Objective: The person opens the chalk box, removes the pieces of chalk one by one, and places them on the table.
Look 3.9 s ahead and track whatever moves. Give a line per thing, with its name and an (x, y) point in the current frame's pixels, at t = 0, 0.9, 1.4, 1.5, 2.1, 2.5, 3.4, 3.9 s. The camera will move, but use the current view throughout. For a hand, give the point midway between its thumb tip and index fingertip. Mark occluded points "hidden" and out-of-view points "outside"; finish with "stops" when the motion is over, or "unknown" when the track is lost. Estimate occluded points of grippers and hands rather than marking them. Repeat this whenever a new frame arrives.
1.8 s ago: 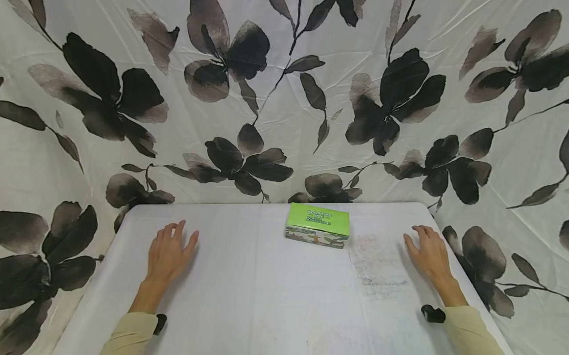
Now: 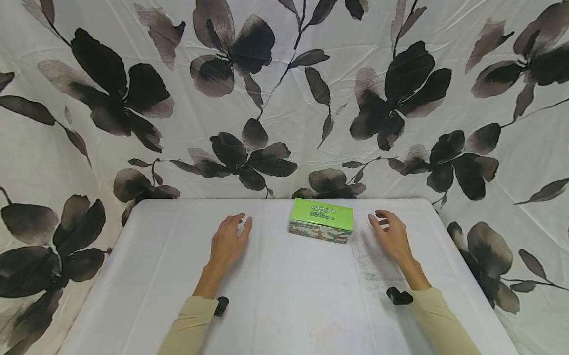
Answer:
green cardboard chalk box: (321, 220) (320, 220) (309, 224) (308, 225) (301, 227) (298, 230) (290, 241) (286, 243)
left hand: (241, 218) (261, 216) (267, 213) (267, 213) (265, 213) (262, 217) (252, 227) (249, 229)
right hand: (363, 213) (339, 211) (328, 212) (325, 212) (319, 213) (317, 216) (310, 227) (306, 229)

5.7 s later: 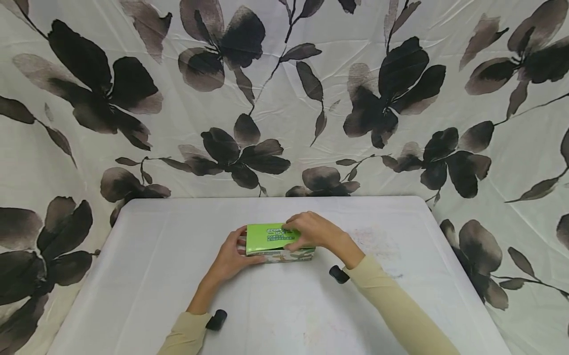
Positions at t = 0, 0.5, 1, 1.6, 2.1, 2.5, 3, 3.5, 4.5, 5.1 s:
right hand: (275, 238) (276, 233) (295, 218) (303, 224) (302, 214) (301, 209) (298, 209) (298, 215) (304, 218) (294, 238)

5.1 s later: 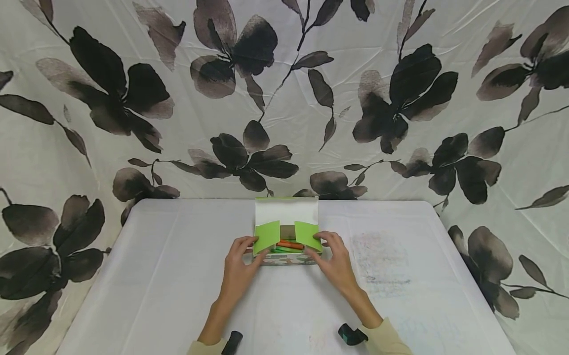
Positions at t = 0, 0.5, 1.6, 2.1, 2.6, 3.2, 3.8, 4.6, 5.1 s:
left hand: (256, 244) (251, 244) (241, 251) (244, 255) (240, 252) (244, 234) (249, 228) stops
right hand: (302, 243) (308, 239) (321, 248) (316, 251) (315, 254) (315, 253) (316, 249) (298, 223) (284, 235)

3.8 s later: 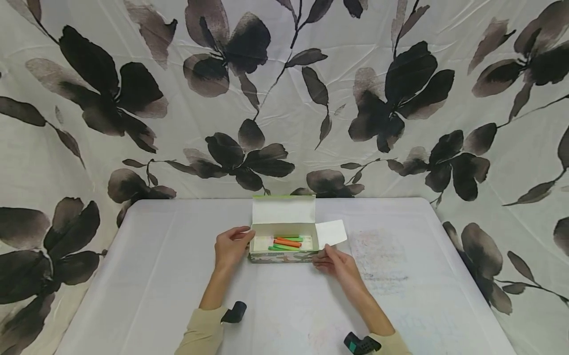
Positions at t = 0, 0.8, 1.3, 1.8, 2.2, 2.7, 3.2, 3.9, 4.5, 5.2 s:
light orange chalk stick: (287, 242) (287, 242) (287, 242) (283, 243) (282, 246) (288, 239) (308, 217) (348, 213) (364, 230) (364, 247)
right hand: (312, 250) (293, 223) (281, 236) (276, 245) (275, 248) (280, 239) (302, 221) (341, 215) (355, 230) (355, 247)

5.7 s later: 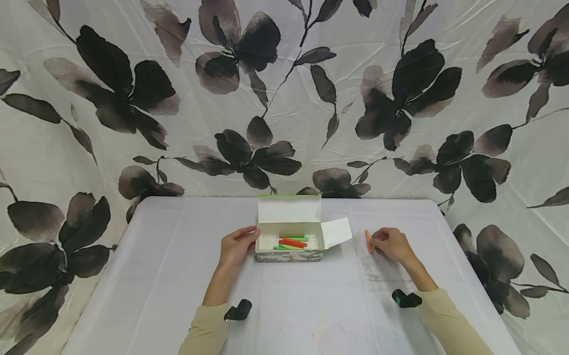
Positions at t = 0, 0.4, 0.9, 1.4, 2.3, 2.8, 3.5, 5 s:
dark orange chalk stick: (293, 243) (293, 243) (293, 243) (293, 243) (293, 243) (290, 242) (290, 244) (307, 225)
right hand: (362, 237) (360, 222) (342, 210) (313, 214) (285, 236) (283, 241) (283, 243) (297, 224)

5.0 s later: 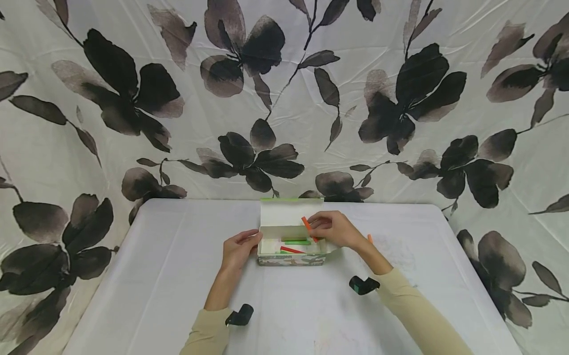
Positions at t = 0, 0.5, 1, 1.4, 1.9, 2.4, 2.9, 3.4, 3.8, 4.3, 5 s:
dark orange chalk stick: (309, 228) (332, 220) (354, 216) (371, 221) (381, 236) (380, 246) stops
right hand: (300, 228) (323, 218) (346, 213) (363, 219) (371, 233) (371, 243) (372, 240) (367, 222) (351, 214) (325, 214) (293, 233)

